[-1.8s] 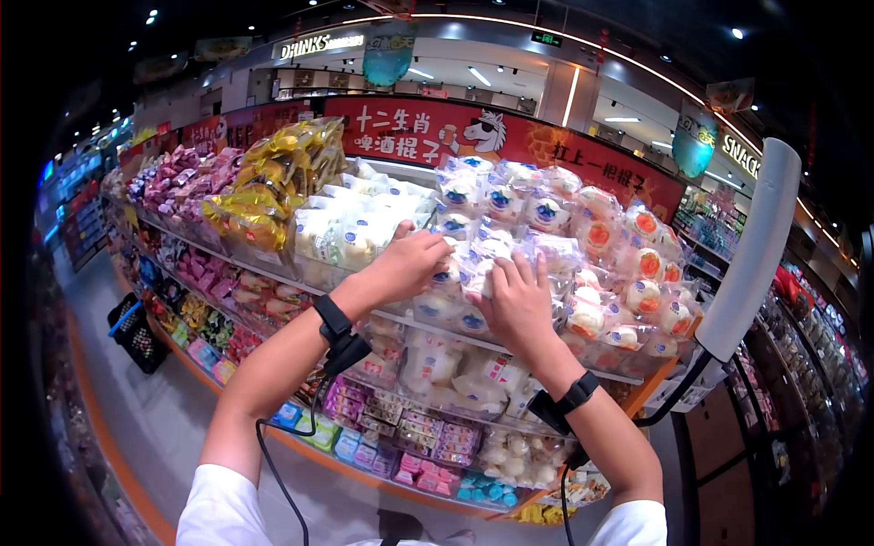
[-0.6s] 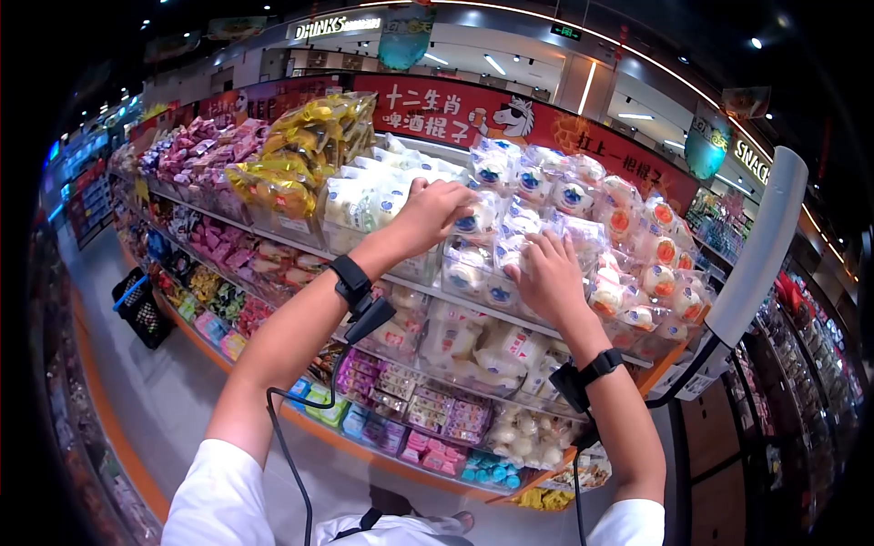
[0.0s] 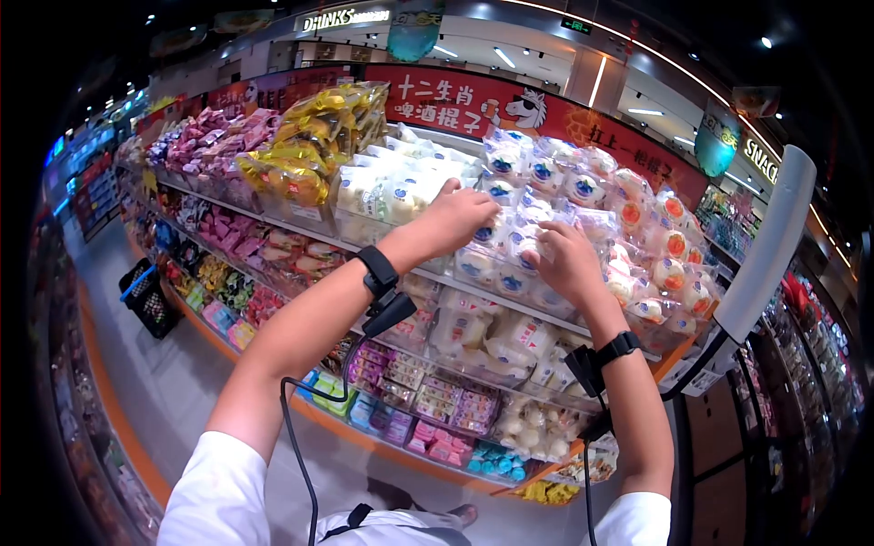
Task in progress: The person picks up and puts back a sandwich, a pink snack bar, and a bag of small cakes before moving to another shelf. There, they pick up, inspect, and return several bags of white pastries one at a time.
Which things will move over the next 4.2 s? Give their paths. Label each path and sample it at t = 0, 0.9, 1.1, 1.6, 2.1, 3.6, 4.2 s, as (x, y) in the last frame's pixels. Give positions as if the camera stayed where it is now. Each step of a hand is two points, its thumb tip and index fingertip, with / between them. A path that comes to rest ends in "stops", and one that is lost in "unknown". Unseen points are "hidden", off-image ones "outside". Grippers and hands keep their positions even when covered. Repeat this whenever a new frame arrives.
wrapped white pastry with blueberry print: (594, 224) (594, 224) (594, 224) (600, 218) (605, 214) (506, 183) (491, 194)
left hand: (488, 223)/(494, 216) (477, 236)/(481, 227) (482, 245)/(495, 222) (528, 252)/(518, 234) (523, 247)/(518, 230) (490, 180)/(481, 154) (479, 197)/(484, 171)
right hand: (529, 254)/(539, 240) (541, 250)/(551, 228) (603, 238)/(607, 210) (617, 219)/(619, 211) (631, 210)/(627, 211) (515, 197)/(529, 174) (501, 215)/(513, 193)

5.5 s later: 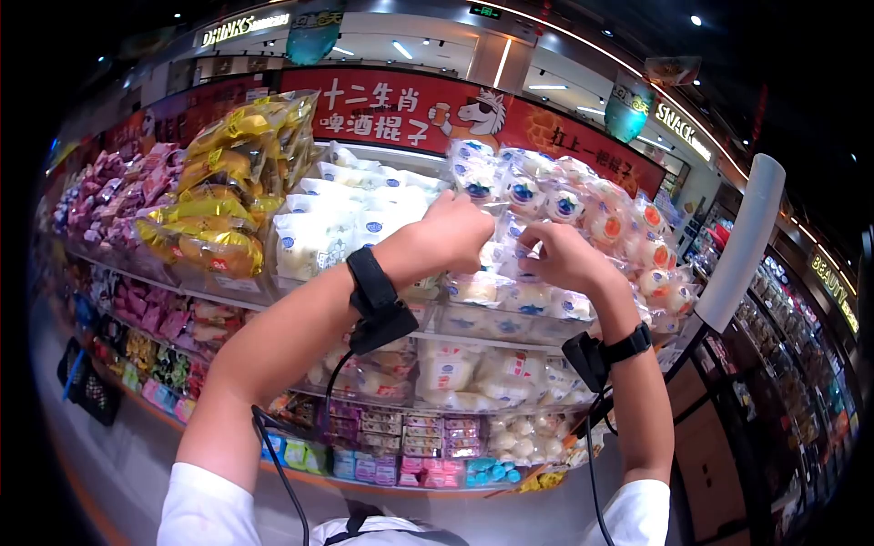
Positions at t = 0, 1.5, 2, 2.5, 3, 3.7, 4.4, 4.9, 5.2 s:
wrapped white pastry with blueberry print: (503, 247) (475, 239) (475, 234) (474, 232) (478, 226) (479, 234) (466, 237) (456, 239) (456, 239)
left hand: (461, 262)/(466, 250) (486, 311)/(469, 264) (484, 309)/(474, 255) (485, 309)/(474, 263) (481, 308)/(474, 255) (483, 302)/(483, 241) (535, 307)/(516, 229) (561, 314)/(556, 236) (579, 319)/(585, 267)
right hand: (526, 262)/(523, 246) (484, 236)/(482, 229) (493, 227)/(491, 222) (488, 241)/(490, 234) (484, 230)/(479, 192) (526, 213)/(519, 189) (565, 231)/(558, 229) (584, 279)/(589, 270) (605, 305)/(608, 283)

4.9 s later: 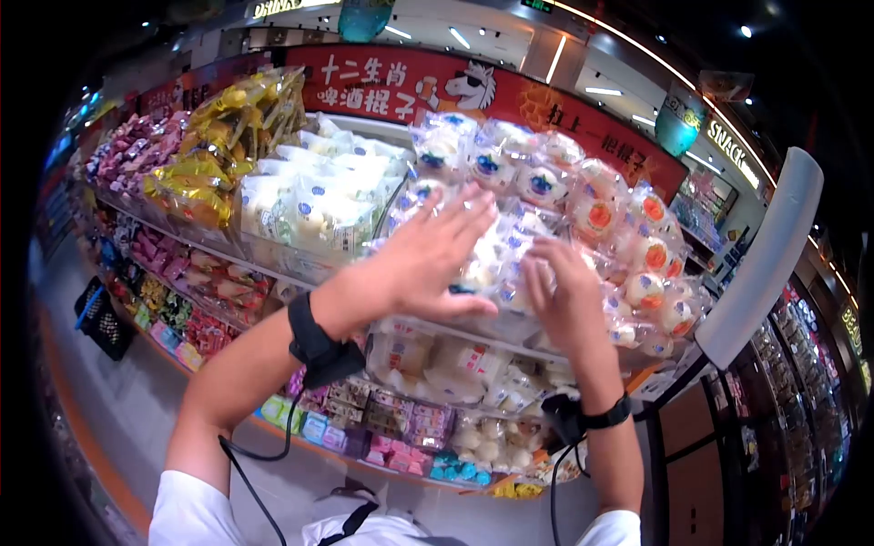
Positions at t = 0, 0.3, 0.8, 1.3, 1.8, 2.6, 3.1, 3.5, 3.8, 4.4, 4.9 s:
left hand: (489, 302)/(491, 207) (516, 313)/(528, 249) (515, 305)/(526, 256) (511, 298)/(523, 281) (521, 315)/(542, 274) (586, 312)/(592, 300) (595, 313)/(595, 301) (599, 318)/(602, 296) (602, 334)/(618, 307) (608, 297)/(608, 271) (562, 260)/(561, 233)
right hand: (527, 265)/(536, 255) (558, 303)/(564, 275) (560, 320)/(566, 293) (557, 310)/(574, 292) (602, 350)/(644, 322) (610, 353)/(634, 323) (615, 326)/(626, 317) (634, 329)/(639, 316) (664, 308)/(670, 286) (636, 205)/(643, 184) (636, 179)/(634, 179)

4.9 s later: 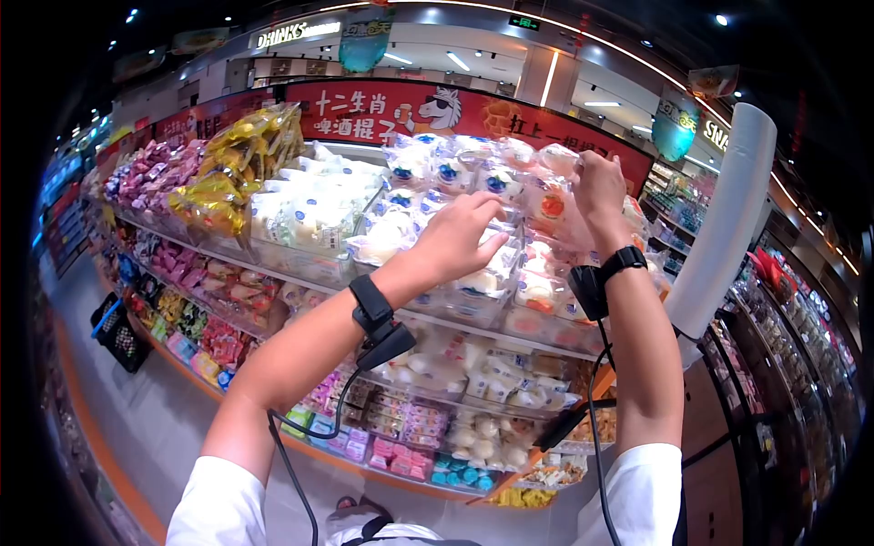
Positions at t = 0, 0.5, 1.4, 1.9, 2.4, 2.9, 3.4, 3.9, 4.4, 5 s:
wrapped white pastry with orange fruit print: (560, 161) (581, 154) (471, 401) (469, 408) (483, 414) (473, 418) (458, 409) (487, 400) (492, 402) (478, 387)
left hand: (502, 239)/(499, 216) (518, 223)/(500, 174) (456, 381)/(467, 353) (451, 380)/(460, 373) (471, 401)/(460, 373) (473, 412)/(465, 383) (447, 407)/(455, 373) (460, 382)/(472, 380) (473, 378)/(484, 374) (463, 356)/(476, 366)
right hand: (579, 167)/(579, 167) (608, 176)/(603, 175) (485, 408)/(496, 379) (500, 403)/(487, 397) (517, 405)/(506, 398) (503, 411)/(501, 407) (479, 409)/(484, 399) (493, 414)/(525, 389) (517, 395)/(516, 398) (496, 380)/(509, 380)

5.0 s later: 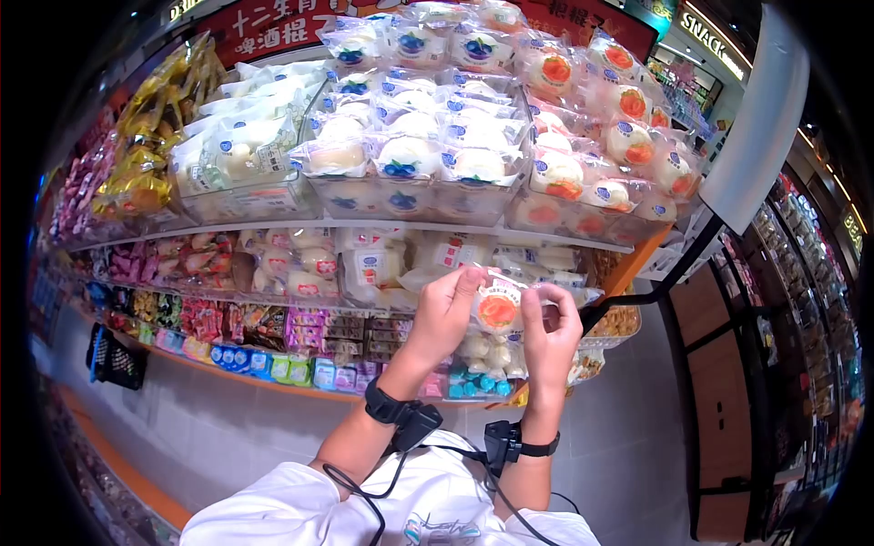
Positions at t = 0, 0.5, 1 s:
wrapped white pastry with orange fruit print: (498, 306) (536, 265) (579, 115)
left hand: (475, 271)/(491, 278) (493, 280)/(493, 276) (559, 117)/(559, 58)
right hand: (521, 294)/(534, 290) (542, 283)/(572, 263) (593, 125)/(589, 101)

